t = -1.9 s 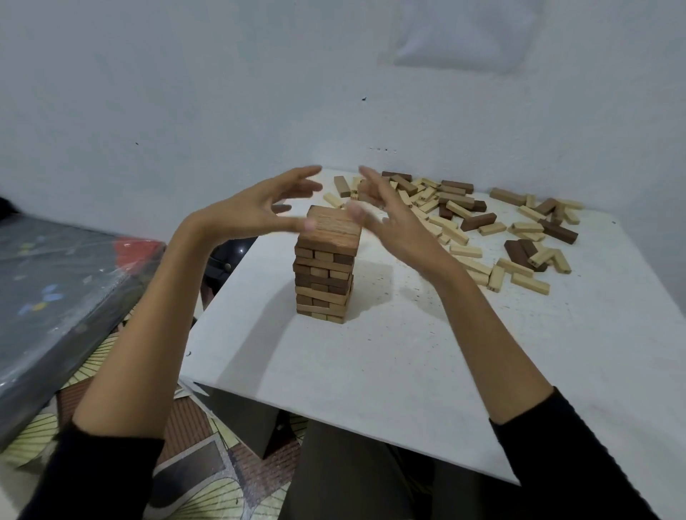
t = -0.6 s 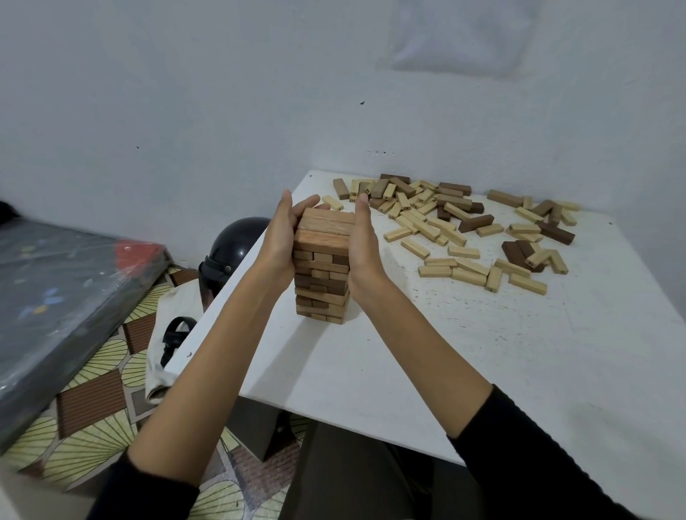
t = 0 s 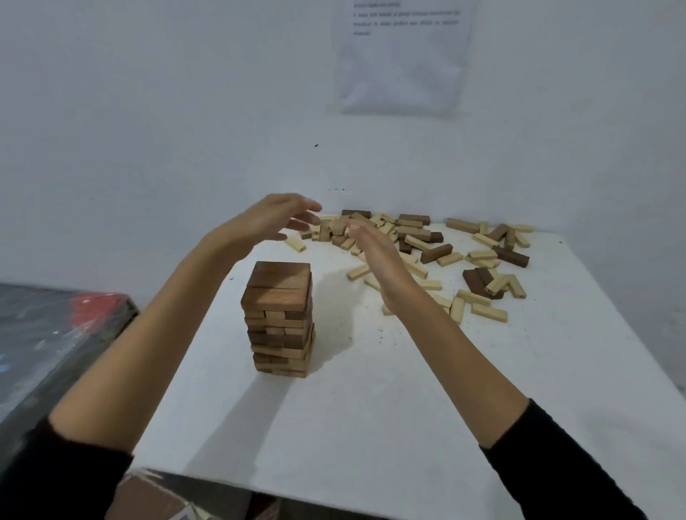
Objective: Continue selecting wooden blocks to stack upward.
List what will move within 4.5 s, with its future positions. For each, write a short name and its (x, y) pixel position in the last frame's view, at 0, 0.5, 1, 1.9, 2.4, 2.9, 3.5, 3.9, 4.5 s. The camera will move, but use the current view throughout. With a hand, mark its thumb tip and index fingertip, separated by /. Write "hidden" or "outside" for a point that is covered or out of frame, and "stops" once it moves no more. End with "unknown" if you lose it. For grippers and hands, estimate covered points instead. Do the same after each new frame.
brown wooden block: (436, 253) (436, 253) (443, 246) (421, 305) (407, 363) (409, 368) (409, 368) (409, 369) (420, 272)
dark brown wooden block: (475, 283) (475, 283) (472, 278) (454, 310) (429, 373) (429, 373) (429, 374) (428, 375) (445, 278)
dark brown wooden block: (489, 281) (489, 281) (484, 273) (467, 305) (450, 374) (447, 374) (447, 374) (446, 375) (468, 276)
left hand: (310, 198)/(324, 210) (440, 243)/(436, 240) (450, 251)/(449, 243) (418, 302)/(424, 285) (415, 355)/(411, 326) (418, 403)/(423, 329) (429, 400)/(430, 329) (428, 404)/(431, 327) (441, 308)/(456, 214)
right hand: (351, 226)/(342, 221) (469, 243)/(456, 236) (462, 286)/(471, 271) (442, 315)/(443, 287) (418, 355)/(431, 335) (445, 406)/(426, 338) (435, 402)/(423, 342) (435, 405)/(424, 342) (451, 314)/(443, 226)

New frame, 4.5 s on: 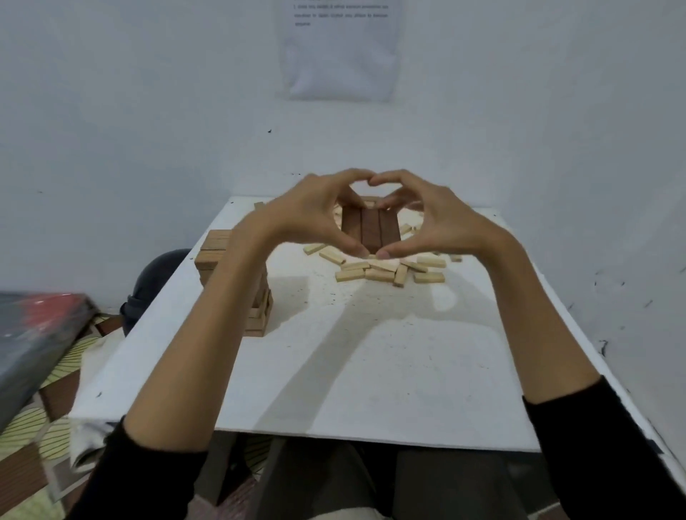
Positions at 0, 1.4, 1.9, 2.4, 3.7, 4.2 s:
brown wooden block: (352, 227) (210, 238) (211, 241) (210, 242) (204, 240) (204, 240)
dark brown wooden block: (371, 229) (226, 239) stops
dark brown wooden block: (390, 227) (245, 237) stops
left hand: (367, 254)/(378, 176) (216, 261)/(228, 191) (217, 266)/(230, 196) (218, 266)/(230, 195) (364, 236)/(367, 222) (328, 191)/(316, 181)
right hand: (374, 258)/(367, 185) (223, 259)/(217, 188) (222, 259)/(219, 189) (225, 261)/(220, 189) (374, 222)/(370, 207) (372, 200)/(365, 194)

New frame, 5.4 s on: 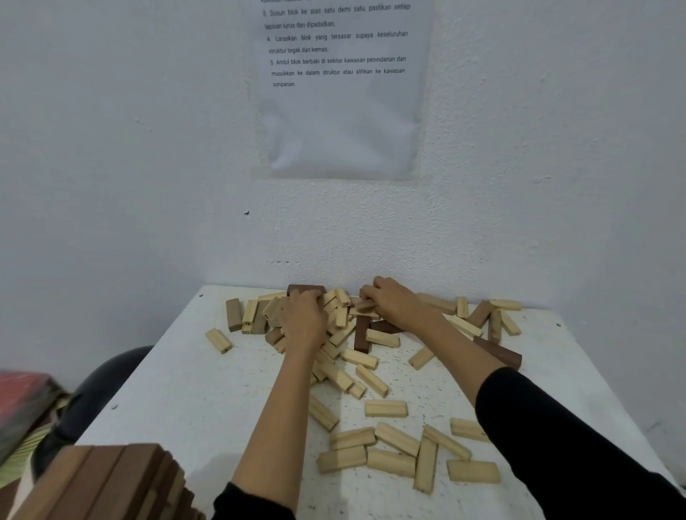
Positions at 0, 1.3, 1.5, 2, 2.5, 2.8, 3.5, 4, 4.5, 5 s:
tan wooden block: hidden (320, 460) (310, 512) outside outside outside outside outside outside outside
tan wooden block: hidden (402, 448) outside outside outside outside outside outside outside outside
tan wooden block: (366, 306) (403, 436) (404, 516) outside outside (425, 518) (384, 516) outside outside outside
left hand: (316, 306)/(323, 289) (346, 442)/(339, 401) (340, 506)/(332, 453) outside/(357, 498) outside/(373, 513) outside/(375, 478) (335, 490)/(367, 489) (323, 494)/(359, 461) (354, 507)/(348, 452) outside/(360, 470)
right hand: (378, 300)/(365, 293) (418, 456)/(414, 427) outside/(412, 519) outside outside outside/(410, 503) (415, 512)/(395, 471) (395, 504)/(380, 466) outside/(393, 484) outside/(424, 467)

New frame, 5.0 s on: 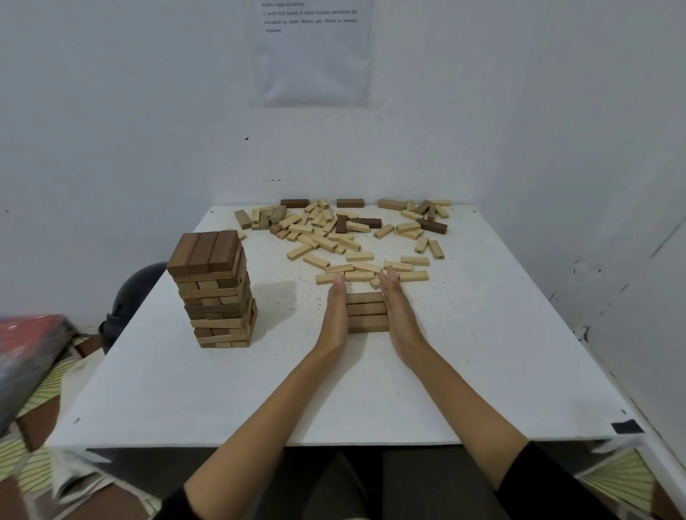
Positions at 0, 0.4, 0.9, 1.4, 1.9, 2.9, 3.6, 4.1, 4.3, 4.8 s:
tan wooden block: (367, 309) (364, 309) (365, 311) (364, 309) (364, 309) (365, 295) (273, 202) (201, 233) (202, 235) (205, 237)
tan wooden block: (368, 323) (366, 322) (365, 322) (366, 323) (365, 323) (365, 307) (272, 214) (198, 246) (200, 249) (202, 250)
tan wooden block: (366, 298) (363, 298) (364, 300) (362, 298) (364, 298) (365, 284) (273, 192) (202, 222) (204, 225) (207, 227)
left hand: (340, 272)/(346, 272) (369, 342)/(341, 266) (357, 337)/(348, 269) (326, 267)/(337, 259) (358, 268)/(348, 263) (356, 320)/(356, 283) (263, 227)/(269, 188) (191, 259)/(202, 217) (193, 260)/(203, 219) (198, 265)/(207, 223)
right hand: (387, 276)/(383, 265) (381, 336)/(371, 282) (377, 335)/(370, 282) (412, 267)/(398, 263) (388, 273)/(387, 263) (371, 320)/(366, 279) (280, 231)/(278, 193) (204, 258)/(204, 217) (203, 260)/(206, 218) (206, 260)/(210, 219)

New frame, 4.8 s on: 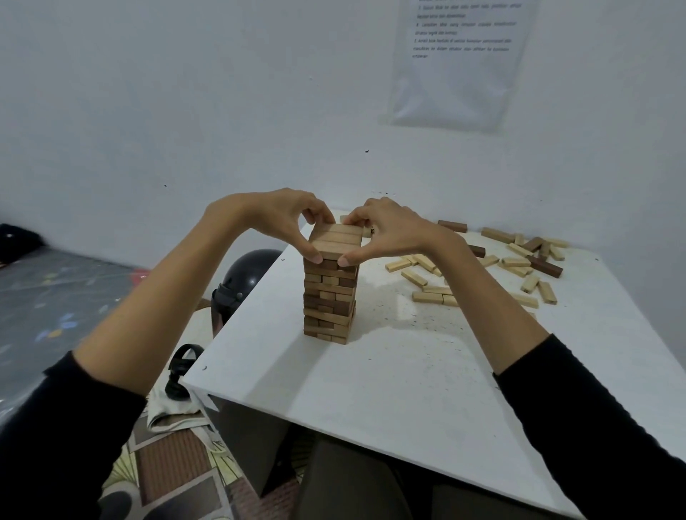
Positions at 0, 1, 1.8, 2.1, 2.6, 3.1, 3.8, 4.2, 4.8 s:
dark brown wooden block: (546, 266) (546, 266) (546, 266) (546, 266) (546, 266) (537, 264) (470, 244) stops
left hand: (324, 261)/(335, 224) (315, 264)/(335, 226) (398, 200)/(405, 187) (448, 283)/(459, 278) (452, 279)/(457, 279) (458, 273)/(457, 280) (459, 277)/(456, 281) (454, 262)/(455, 266) (447, 239)/(445, 231)
right hand: (335, 258)/(340, 221) (337, 264)/(340, 224) (406, 259)/(398, 229) (473, 296)/(468, 274) (519, 273)/(513, 263) (531, 263)/(531, 251) (468, 245)/(460, 237) (476, 253)/(463, 234) (480, 254)/(464, 242)

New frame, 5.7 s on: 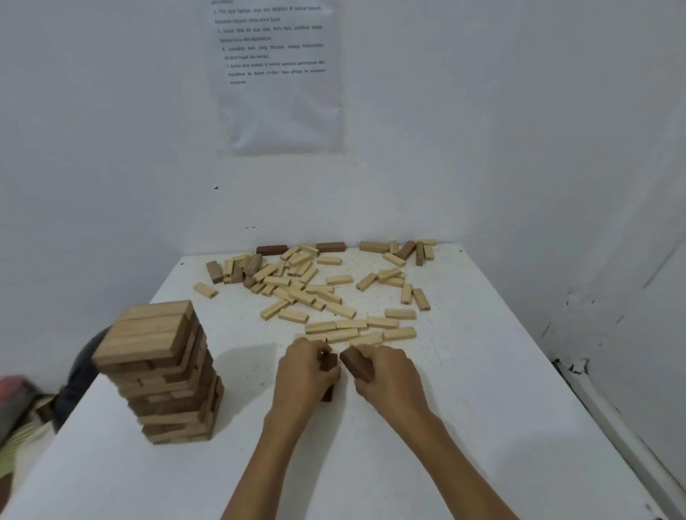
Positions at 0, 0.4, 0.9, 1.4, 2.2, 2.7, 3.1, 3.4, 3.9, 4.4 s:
dark brown wooden block: (357, 363) (357, 390) (356, 389) (357, 392) (356, 394) (355, 395) (347, 317) (264, 264) (130, 312) (140, 321)
dark brown wooden block: (364, 372) (367, 399) (373, 387) (374, 391) (373, 392) (372, 392) (368, 314) (291, 260) (158, 306) (165, 314)
dark brown wooden block: (328, 375) (332, 389) (339, 390) (339, 393) (339, 393) (338, 395) (324, 316) (235, 265) (101, 316) (115, 324)
left hand: (334, 355)/(332, 343) (347, 429)/(340, 354) (349, 420)/(345, 352) (351, 420)/(346, 350) (351, 420)/(348, 348) (356, 429)/(354, 346) (340, 343)/(343, 257) (252, 294)/(271, 188) (110, 346)/(143, 248) (127, 346)/(150, 264)
right hand: (362, 374)/(356, 362) (358, 434)/(352, 347) (370, 419)/(365, 357) (363, 422)/(360, 356) (363, 423)/(352, 359) (363, 423)/(351, 356) (356, 352)/(341, 268) (274, 296)/(263, 196) (138, 337)/(130, 242) (142, 347)/(136, 256)

